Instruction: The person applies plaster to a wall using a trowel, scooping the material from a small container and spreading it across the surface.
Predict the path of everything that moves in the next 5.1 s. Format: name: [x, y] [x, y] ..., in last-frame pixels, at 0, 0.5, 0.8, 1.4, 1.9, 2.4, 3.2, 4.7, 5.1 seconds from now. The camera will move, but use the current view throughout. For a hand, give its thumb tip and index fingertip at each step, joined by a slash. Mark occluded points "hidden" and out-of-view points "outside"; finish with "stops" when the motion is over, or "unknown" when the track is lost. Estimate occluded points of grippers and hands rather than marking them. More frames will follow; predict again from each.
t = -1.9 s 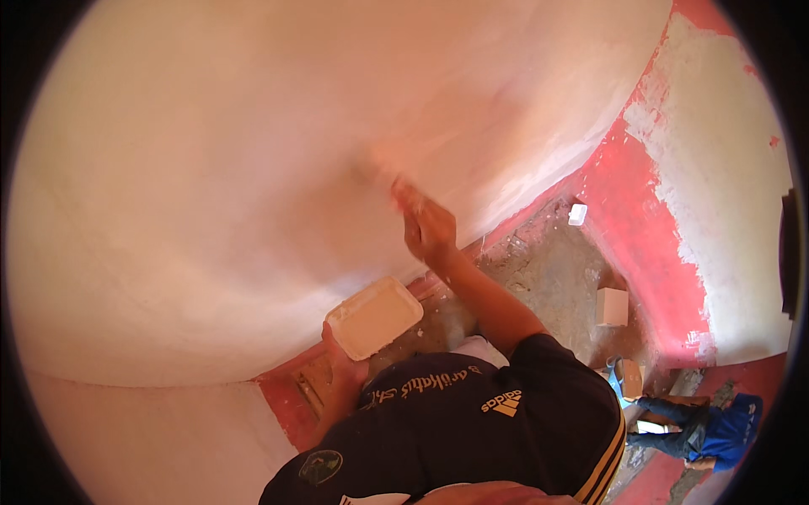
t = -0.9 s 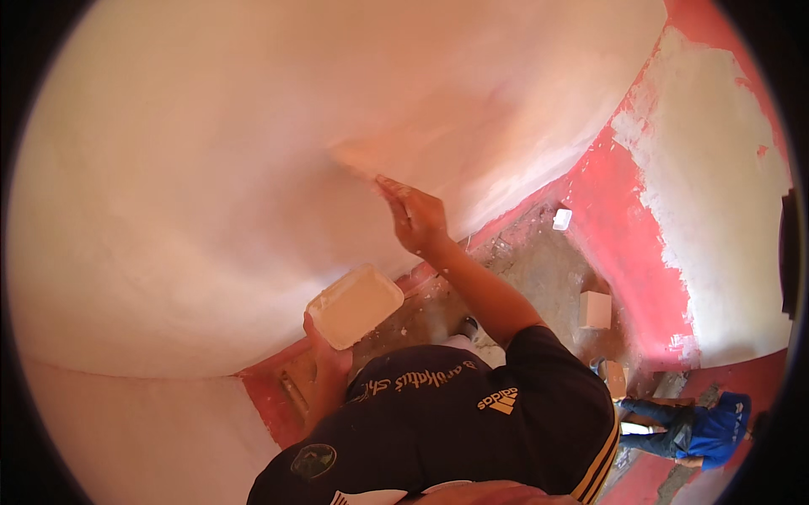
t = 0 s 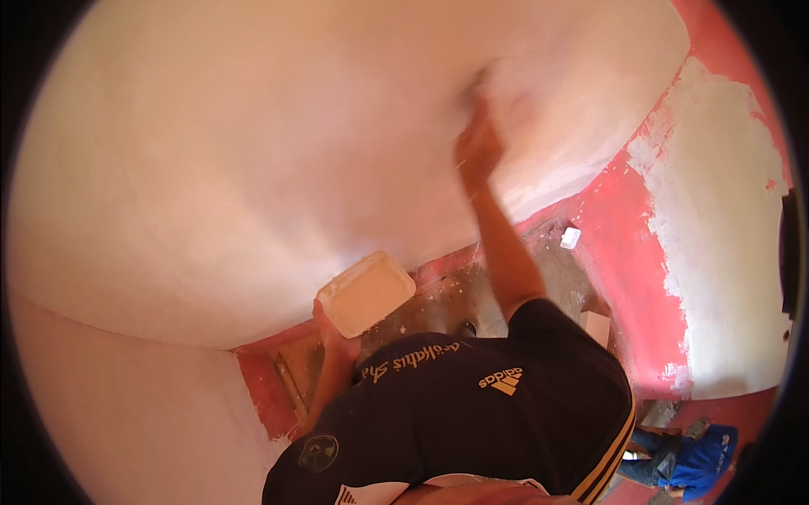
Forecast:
rectangular plastic plaster tub: [367, 294] [365, 299] [360, 299] [366, 297] [375, 300] [427, 321] [478, 308] [501, 333] [528, 314]
red-handled plaster scraper: [479, 87] [507, 85] [491, 129] [451, 206] [467, 231] [483, 277] [480, 307] [506, 333] [535, 316]
left hand: [351, 302]/[335, 285] [315, 306]/[336, 288] [312, 305]/[331, 287] [319, 302]/[342, 286] [324, 301]/[348, 284] [377, 330]/[390, 307] [430, 306]/[445, 288] [457, 321]/[478, 308] [486, 301]/[506, 289]
right hand: [475, 119]/[479, 108] [499, 115]/[503, 103] [498, 147]/[499, 132] [455, 224]/[460, 214] [480, 246]/[485, 238] [505, 282]/[507, 272] [498, 297]/[487, 288] [519, 321]/[506, 312] [540, 318]/[523, 306]

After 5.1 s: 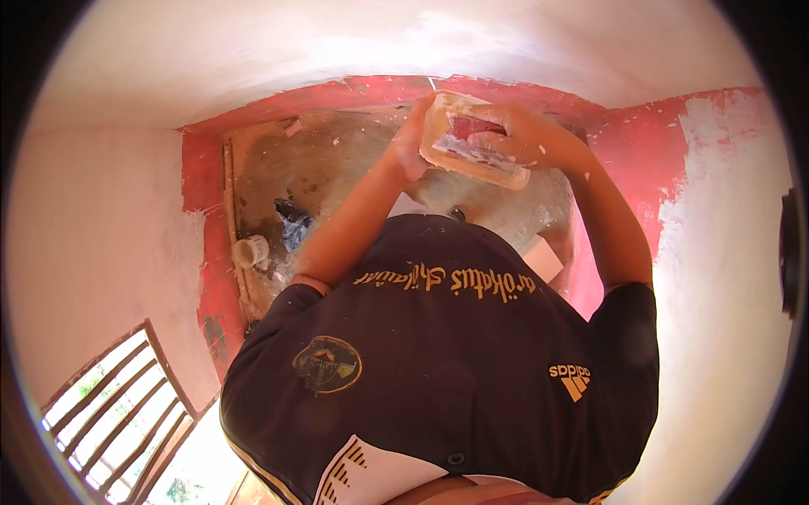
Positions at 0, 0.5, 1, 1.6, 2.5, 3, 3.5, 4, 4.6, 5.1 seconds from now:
rectangular plastic plaster tub: [470, 144] [510, 131] [509, 109] [515, 117] [540, 111] [501, 114] [419, 93] [358, 96] [355, 90] [345, 90]
red-handled plaster scraper: [470, 136] [540, 107] [522, 98] [527, 99] [580, 91] [588, 118] [575, 103] [462, 51] [450, 54] [456, 56]
left hand: [427, 94]/[461, 104] [467, 78]/[495, 88] [475, 54]/[499, 68] [481, 63]/[503, 85] [500, 71]/[522, 85] [459, 83]/[483, 88] [383, 68]/[396, 65] [310, 71]/[330, 66] [310, 66]/[331, 62] [298, 70]/[326, 65]
right hand: [473, 141]/[462, 118] [552, 100]/[541, 93] [525, 99]/[513, 85] [532, 97]/[514, 85] [595, 82]/[578, 76] [595, 129]/[594, 120] [575, 106]/[577, 107] [453, 63]/[472, 57] [460, 63]/[462, 59] [456, 66]/[475, 57]

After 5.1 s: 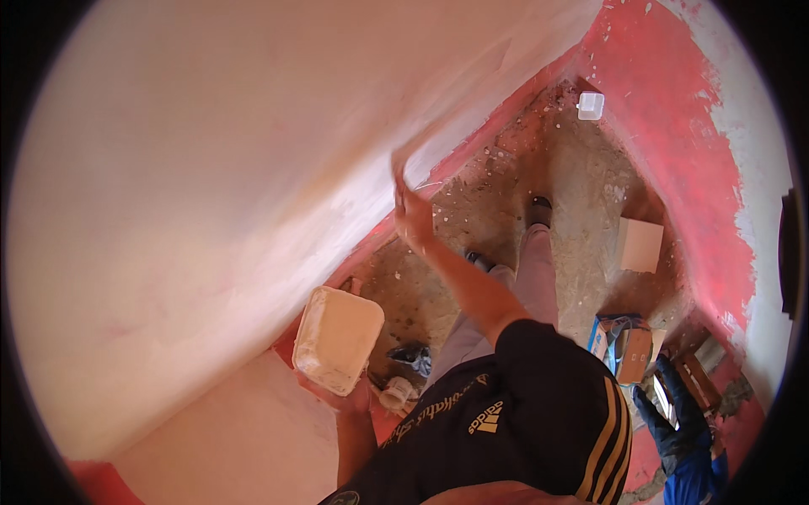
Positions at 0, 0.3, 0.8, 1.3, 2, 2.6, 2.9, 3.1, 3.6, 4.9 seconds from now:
rectangular plastic plaster tub: [338, 340] [327, 340] [320, 351] [323, 358] [331, 340] [338, 331] [339, 330] [346, 326] [347, 327] [340, 335]
red-handled plaster scraper: [398, 172] [542, 73] [507, 112] [471, 146] [472, 105] [420, 165] [528, 86] [426, 155] [445, 140] [502, 101]
left hand: [295, 366]/[308, 334] [285, 370]/[299, 338] [281, 378]/[296, 342] [282, 367]/[295, 334] [294, 369]/[307, 335] [293, 356]/[307, 325] [296, 353]/[312, 322] [306, 352]/[315, 319] [300, 353]/[317, 319] [293, 369]/[303, 331]
right hand: [409, 180]/[414, 153] [503, 93]/[511, 85] [480, 128]/[484, 115] [480, 136]/[485, 129] [444, 144]/[449, 140] [419, 188]/[421, 188] [487, 117]/[492, 107] [421, 175]/[421, 152] [437, 155]/[436, 148] [486, 112]/[495, 95]

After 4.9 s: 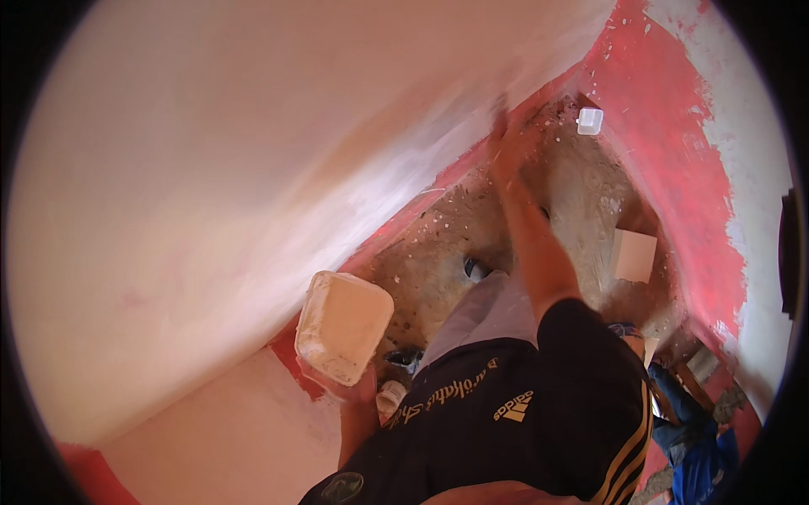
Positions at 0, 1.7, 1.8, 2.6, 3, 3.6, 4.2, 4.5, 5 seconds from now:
rectangular plastic plaster tub: [344, 327] [335, 315] [335, 310] [334, 317] [341, 320] [416, 253] [519, 192] [529, 194] [519, 209]
red-handled plaster scraper: [501, 115] [493, 71] [484, 72] [452, 168] [466, 96] [540, 106] [542, 201] [530, 202] [529, 218]
left hand: [298, 357]/[309, 322] [299, 362]/[305, 322] [299, 360]/[306, 320] [293, 361]/[303, 321] [316, 348]/[305, 318] [343, 289]/[361, 246] [438, 209]/[464, 168] [454, 216]/[475, 173] [448, 235]/[467, 186]
right hand: [485, 124]/[494, 109] [477, 100]/[484, 88] [462, 116]/[467, 104] [448, 171]/[457, 159] [459, 121]/[468, 113] [575, 115]/[572, 94] [553, 182]/[507, 177] [546, 191]/[506, 195] [535, 207]/[497, 214]

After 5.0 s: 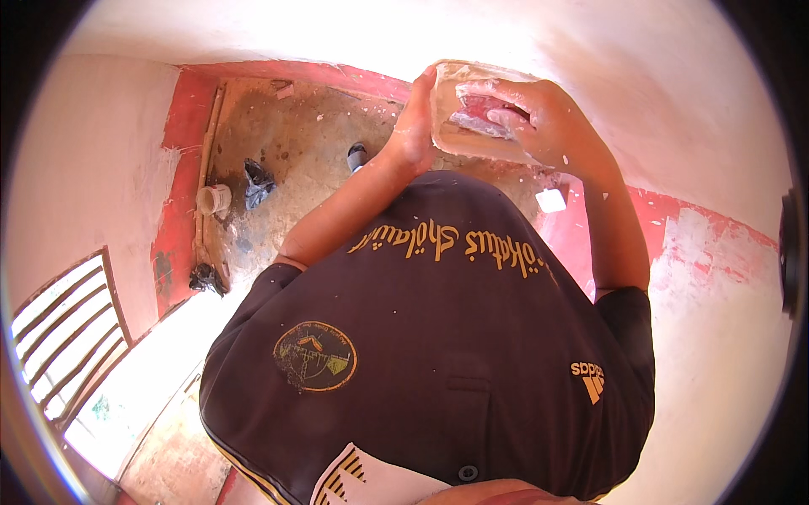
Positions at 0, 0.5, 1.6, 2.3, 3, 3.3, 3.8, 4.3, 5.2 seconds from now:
rectangular plastic plaster tub: [480, 114] [475, 116] [465, 121] [455, 108] [299, 61] [283, 66] [279, 66] [272, 57] [273, 56]
red-handled plaster scraper: [487, 114] [485, 121] [530, 77] [551, 140] [458, 51] [571, 121] [543, 107] [540, 114] [396, 59]
left hand: [431, 67]/[471, 71] [419, 73]/[459, 75] [400, 82]/[441, 84] [400, 69]/[435, 75] [245, 50]/[278, 43] [235, 50]/[265, 43] [233, 48]/[263, 41] [219, 37]/[256, 25] [226, 30]/[264, 23]
right hand: [498, 112]/[474, 89] [499, 118]/[469, 93] [553, 81]/[547, 65] [557, 162]/[559, 151] [444, 55]/[457, 57] [560, 112]/[553, 116] [531, 106]/[525, 108] [523, 108]/[529, 110] [412, 74]/[426, 66]

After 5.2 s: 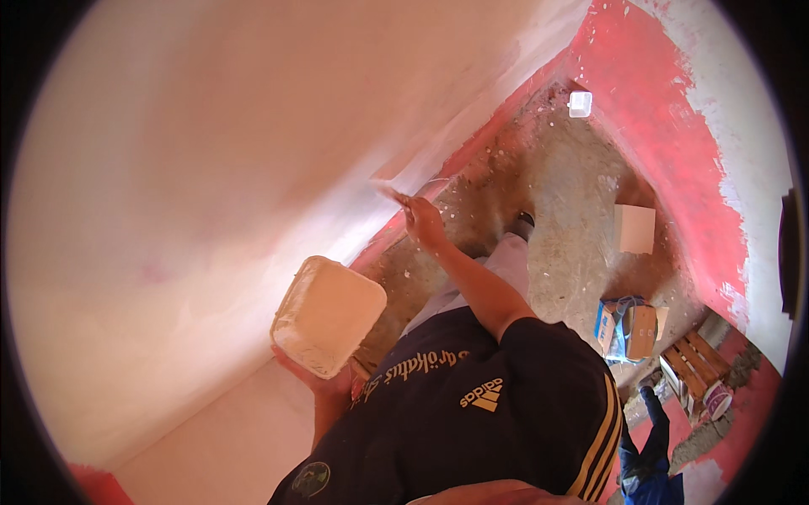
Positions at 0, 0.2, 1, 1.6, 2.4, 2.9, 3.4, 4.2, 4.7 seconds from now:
rectangular plastic plaster tub: [329, 316] [327, 316] [326, 305] [325, 306] [361, 279] [387, 241] [412, 248] [345, 338] [341, 303]
red-handled plaster scraper: [393, 194] [506, 84] [404, 178] [405, 189] [463, 152] [450, 171] [451, 133] [378, 193] [382, 197]
left hand: [274, 341]/[290, 305] [285, 339]/[292, 309] [283, 334]/[291, 306] [294, 333]/[289, 306] [354, 290]/[318, 275] [319, 272]/[340, 231] [423, 254]/[374, 242] [307, 373]/[315, 335] [296, 336]/[306, 302]
right hand: [416, 187]/[414, 170] [486, 107]/[486, 105] [408, 174]/[412, 160] [420, 197]/[422, 194] [466, 148]/[477, 130] [460, 169]/[455, 173] [457, 136]/[458, 120] [400, 197]/[399, 184] [410, 211]/[402, 178]

